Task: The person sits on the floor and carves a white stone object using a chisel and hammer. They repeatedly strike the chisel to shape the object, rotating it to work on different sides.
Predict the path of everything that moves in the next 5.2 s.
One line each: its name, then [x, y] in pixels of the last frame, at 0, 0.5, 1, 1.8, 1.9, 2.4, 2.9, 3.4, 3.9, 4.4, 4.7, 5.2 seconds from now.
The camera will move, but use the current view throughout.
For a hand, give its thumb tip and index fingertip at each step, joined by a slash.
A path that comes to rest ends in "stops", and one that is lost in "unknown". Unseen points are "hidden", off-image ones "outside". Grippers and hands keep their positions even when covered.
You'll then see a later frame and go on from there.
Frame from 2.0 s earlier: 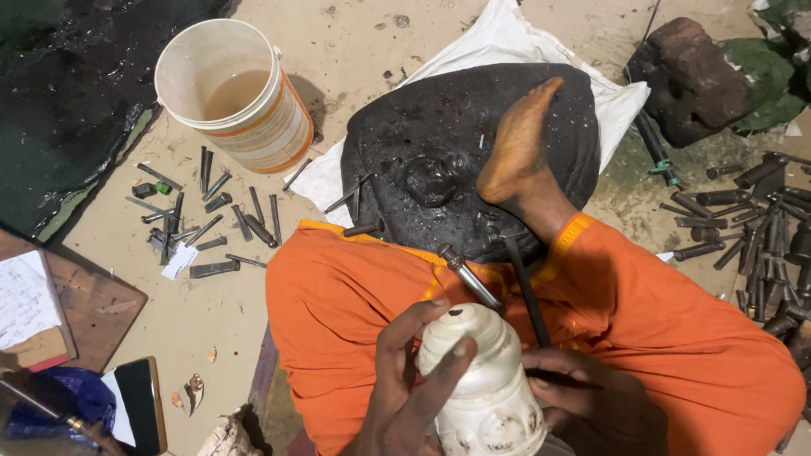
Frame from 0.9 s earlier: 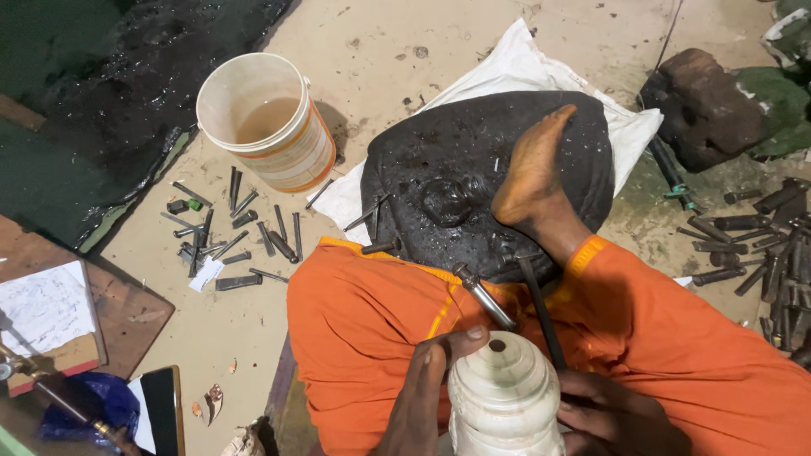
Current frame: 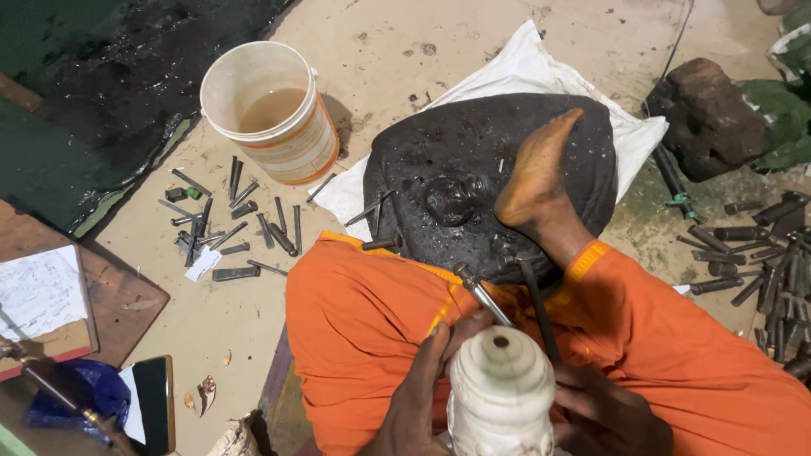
white carved crown-shaped ornament: [501, 396] [493, 384] [491, 384] [484, 366] [484, 367] [482, 369] [481, 372] [479, 377] [477, 365] [489, 376] [485, 378] [480, 384]
left hand: [503, 433]/[443, 325] outside/[462, 309] [376, 370]/[467, 305] [385, 341]/[465, 296] [385, 341]/[466, 296] [393, 348]/[463, 299] [449, 340]/[466, 308] [431, 326]/[487, 330] [464, 354]/[456, 309] [507, 424]/[474, 319] [496, 413]/[474, 318] [479, 406]/[471, 316]
right hand: [565, 430]/[553, 392] [560, 418]/[552, 380] [551, 426]/[542, 371] [543, 414]/[537, 363] [543, 412]/[537, 361] [536, 416]/[534, 364] [543, 394]/[534, 365] [532, 383]/[523, 353] [530, 383]/[514, 363] [523, 426]/[509, 363] [525, 421]/[526, 363] [528, 432]/[533, 379]

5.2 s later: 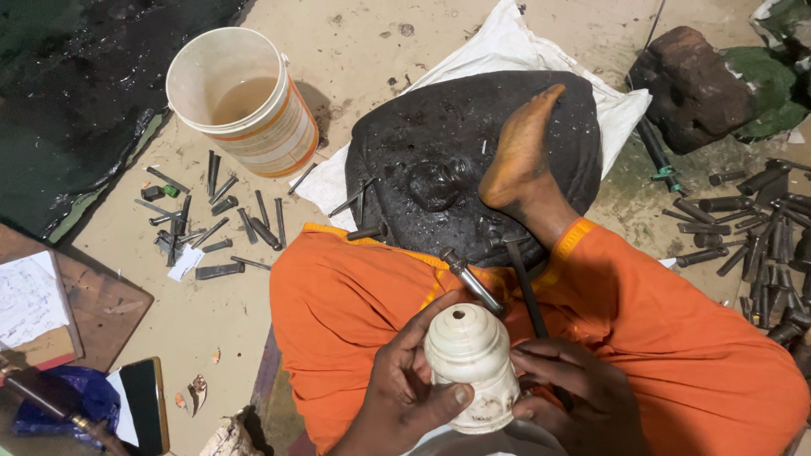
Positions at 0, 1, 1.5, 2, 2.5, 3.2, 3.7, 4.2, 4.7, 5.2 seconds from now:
white carved crown-shaped ornament: [470, 367] [439, 365] [447, 385] [454, 391] [458, 387] [459, 380] [483, 349] [524, 363] stops
left hand: [468, 389]/[458, 301] [386, 353]/[443, 287] [382, 355]/[476, 282] [401, 376]/[496, 279] [406, 363]/[495, 280] [441, 375]/[457, 280] [453, 332]/[453, 284] [500, 344]/[494, 296] [502, 340]/[486, 294] [509, 341]/[487, 296]
right hand: [520, 412]/[523, 360] [509, 435]/[505, 403] [508, 434]/[508, 413] [526, 433]/[515, 433] [524, 440]/[530, 424] [517, 421]/[510, 382] [535, 396]/[523, 351] [537, 358]/[491, 352] [534, 347]/[483, 373] [537, 347]/[487, 372]

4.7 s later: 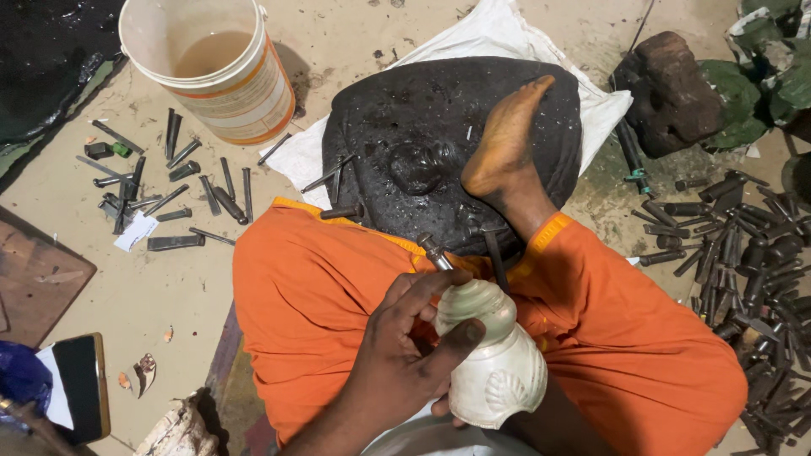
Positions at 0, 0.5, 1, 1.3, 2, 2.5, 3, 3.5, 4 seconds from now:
white carved crown-shaped ornament: [490, 353] [493, 354] [499, 355] [485, 332] [439, 320] [399, 296] [454, 306] [492, 333] [501, 341]
left hand: [477, 330]/[463, 283] [484, 330]/[464, 285] [499, 336]/[470, 294] [451, 302]/[461, 274] [405, 297]/[429, 251] [366, 280]/[396, 253] [447, 315]/[421, 253] [481, 401]/[452, 280] [473, 401]/[453, 308]
right hand: [500, 336]/[449, 360] [503, 336]/[453, 359] [501, 346]/[461, 362] [511, 356]/[485, 351] [504, 363]/[497, 324] [524, 335]/[510, 314] [474, 390]/[493, 290] [507, 377]/[501, 305] [500, 390]/[506, 307]

